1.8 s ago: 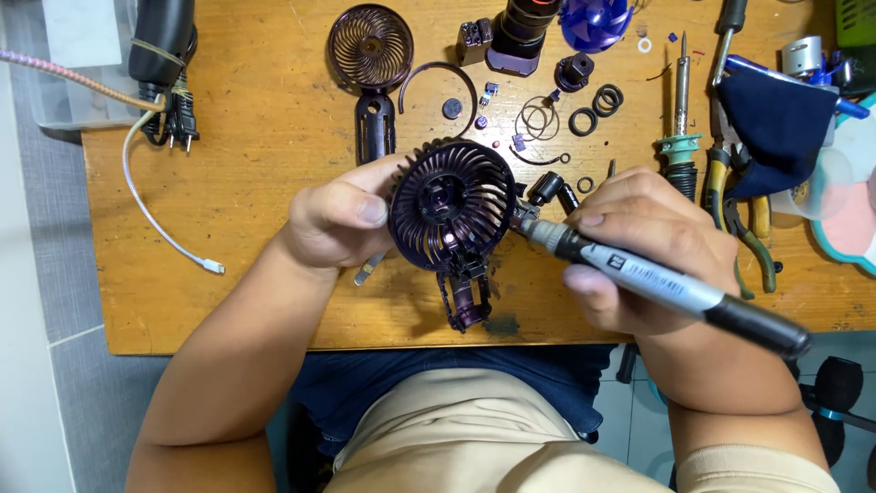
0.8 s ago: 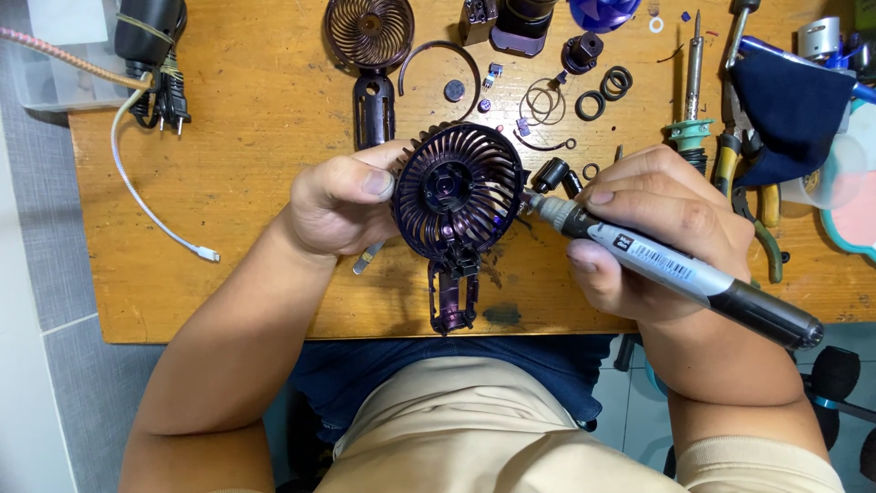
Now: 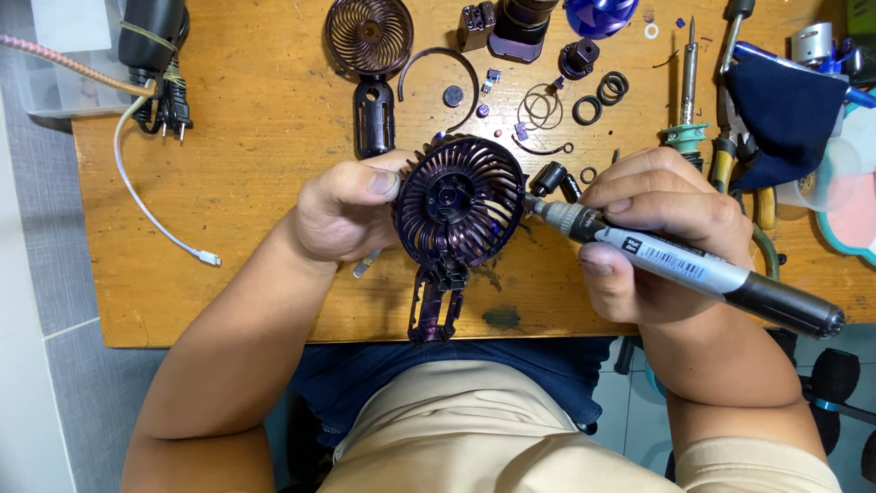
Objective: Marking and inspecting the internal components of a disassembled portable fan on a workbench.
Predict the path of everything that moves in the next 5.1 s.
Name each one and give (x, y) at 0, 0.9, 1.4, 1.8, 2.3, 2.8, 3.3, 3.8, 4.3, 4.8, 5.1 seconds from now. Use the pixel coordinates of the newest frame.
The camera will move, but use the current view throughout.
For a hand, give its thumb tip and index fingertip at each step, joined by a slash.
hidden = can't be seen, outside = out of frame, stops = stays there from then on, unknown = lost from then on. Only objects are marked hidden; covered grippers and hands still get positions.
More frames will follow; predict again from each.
dark purple fan housing with open grille and handle: (456, 222) (454, 235) (454, 232) (450, 241) (446, 237) (447, 245) (453, 228) (439, 224) (438, 235) (432, 250) (428, 259)
grey and black marker pen: (682, 264) (678, 283) (662, 287) (665, 296) (679, 283) (650, 284) (698, 243) (680, 234) (666, 248) (658, 265) (664, 270)
left hand: (387, 189)/(453, 214) (401, 194)/(462, 222) (402, 200)/(481, 214) (405, 207)/(486, 219) (400, 192)/(483, 210) (409, 206)/(477, 230) (418, 179)/(471, 211) (411, 149)/(462, 181) (422, 162)/(485, 200) (425, 181)/(479, 215) (420, 193)/(468, 227)
right hand: (593, 245)/(620, 215) (588, 260)/(618, 231) (578, 262)/(609, 228) (575, 273)/(605, 234) (600, 270)/(623, 234) (566, 273)/(600, 228) (613, 240)/(627, 187) (601, 231)/(604, 182) (585, 242)/(592, 195) (574, 260)/(589, 211) (581, 272)/(585, 222)

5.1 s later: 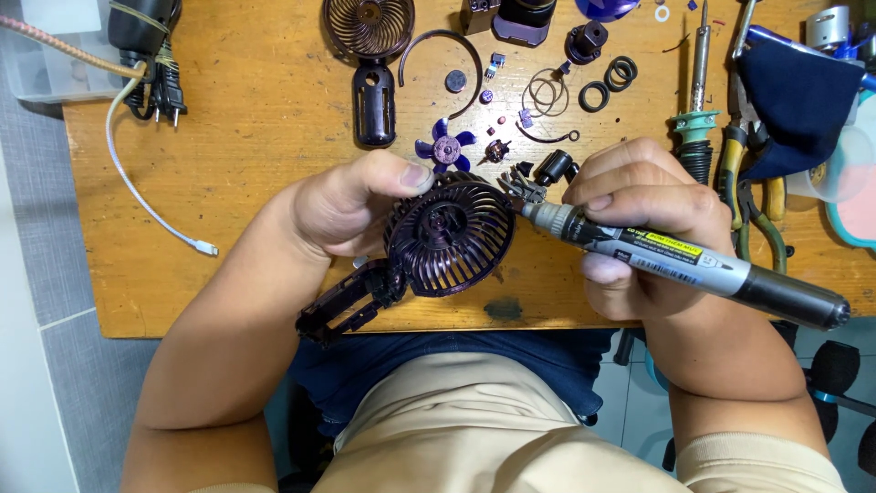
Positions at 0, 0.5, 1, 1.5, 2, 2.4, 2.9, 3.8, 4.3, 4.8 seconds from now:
dark purple fan housing with open grille and handle: (431, 249) (434, 248) (439, 249) (456, 243) (469, 255) (472, 247) (503, 204) (518, 216) (507, 215) (459, 166)
grey and black marker pen: (677, 262) (677, 266) (670, 270) (640, 193) (569, 199) (574, 207) (639, 158) (627, 145) (618, 151) (743, 132)
left hand: (424, 181)/(473, 217) (428, 185)/(472, 223) (434, 185)/(468, 223) (455, 180)/(492, 213) (476, 208)/(483, 250) (475, 204)/(494, 239) (471, 193)/(517, 150) (507, 238)/(517, 104) (507, 246)/(518, 127) (460, 250)/(494, 102)
right hand: (591, 263)/(595, 211) (590, 264)/(599, 215) (579, 263)/(593, 216) (579, 205)/(624, 154) (509, 227)/(537, 152) (521, 224)/(533, 158) (565, 176)/(605, 101) (569, 171)/(588, 95) (553, 174)/(572, 104) (682, 128)/(701, 64)

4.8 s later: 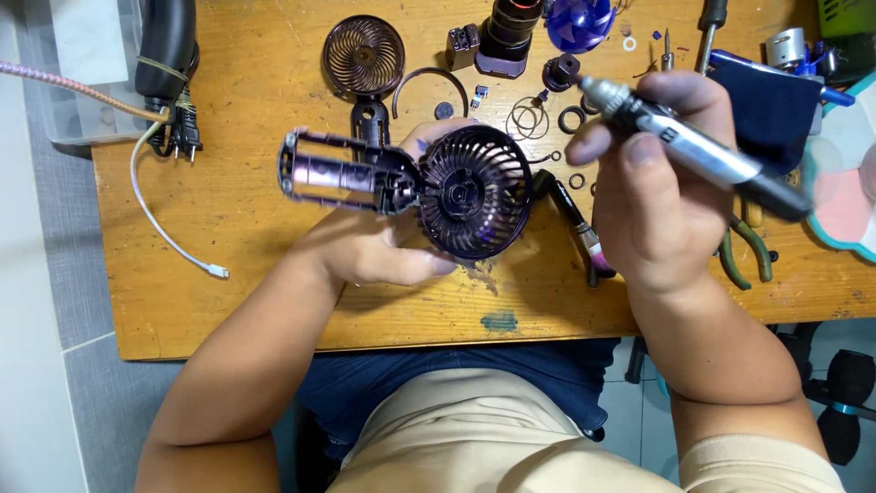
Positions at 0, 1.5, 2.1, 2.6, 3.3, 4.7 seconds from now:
dark purple fan housing with open grille and handle: (445, 188) (422, 192) (426, 197) (433, 199) (435, 206) (450, 240)
grey and black marker pen: (691, 148) (659, 277) (660, 276) (665, 267) (666, 276) (634, 294)
left hand: (449, 263)/(474, 130) (391, 266)/(461, 189) (383, 269)/(461, 194) (385, 265)/(455, 188) (380, 272)/(461, 206) (384, 284)/(462, 255)
right hand: (637, 146)/(651, 91) (562, 277)/(566, 231) (566, 270)/(569, 225) (569, 259)/(570, 216) (563, 269)/(568, 222) (550, 296)/(545, 242)

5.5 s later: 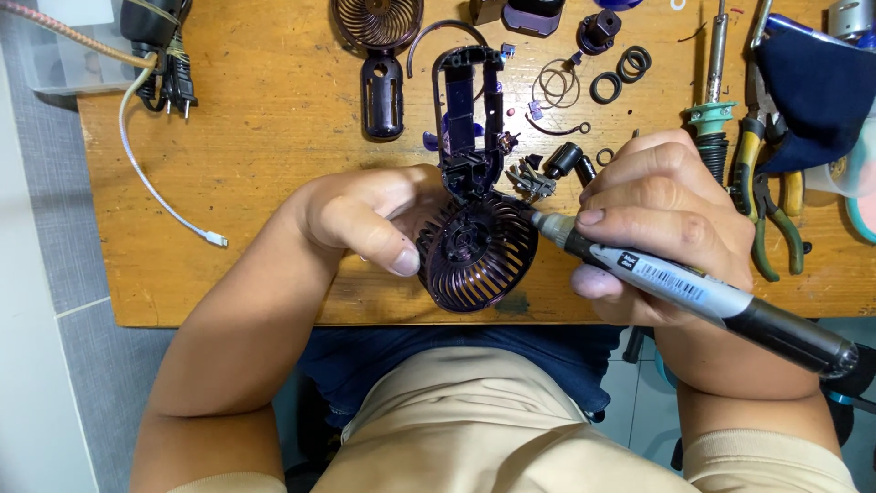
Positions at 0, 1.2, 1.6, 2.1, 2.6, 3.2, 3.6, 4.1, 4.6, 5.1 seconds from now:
dark purple fan housing with open grille and handle: (474, 222) (477, 200) (471, 115) (472, 71) (458, 112) (482, 141) (500, 141) (502, 143) (510, 139) (495, 156)
grey and black marker pen: (687, 289) (654, 288) (731, 267) (810, 221) (771, 242) (622, 236) (601, 223) (591, 229) (582, 236) (565, 252)
left hand: (403, 268)/(482, 242) (421, 254)/(497, 217) (484, 197)/(481, 186) (492, 151)/(442, 31) (493, 175)/(434, 23) (508, 167)/(448, 58) (501, 179)/(463, 89) (497, 179)/(463, 99) (430, 96)/(476, 47) (442, 173)/(493, 60)
right hand: (578, 281)/(587, 221) (558, 274)/(571, 220) (646, 243)/(656, 189) (740, 200)/(751, 142) (695, 225)/(704, 168) (553, 223)/(599, 217) (519, 237)/(587, 183) (516, 240)/(576, 198) (518, 225)/(563, 211) (504, 244)/(541, 227)

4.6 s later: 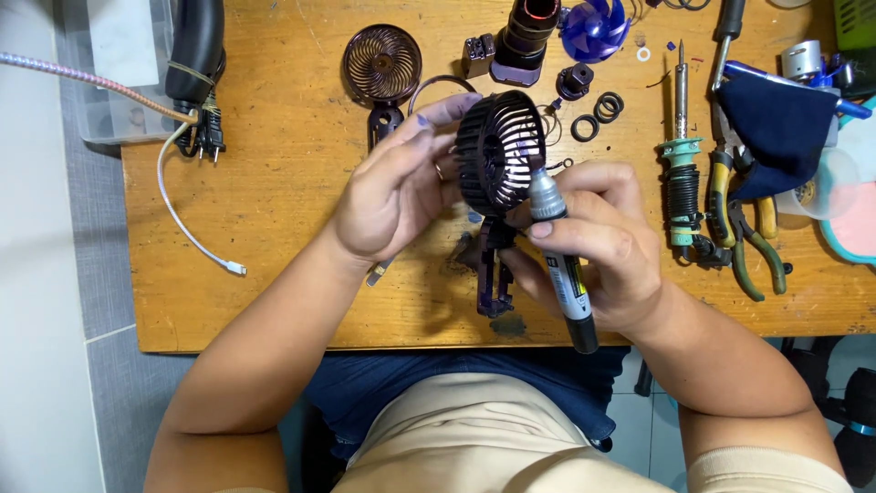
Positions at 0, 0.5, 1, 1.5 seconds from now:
dark purple fan housing with open grille and handle: (498, 175) (485, 190) (478, 211) (445, 164)
grey and black marker pen: (563, 257) (549, 272) (657, 279) (708, 232)
left hand: (429, 141)/(468, 100) (439, 205)/(482, 111) (416, 227)/(490, 124) (423, 181)/(435, 82)
right hand: (507, 250)/(543, 235) (496, 267)/(526, 250) (580, 275)/(584, 211) (640, 227)/(645, 173)

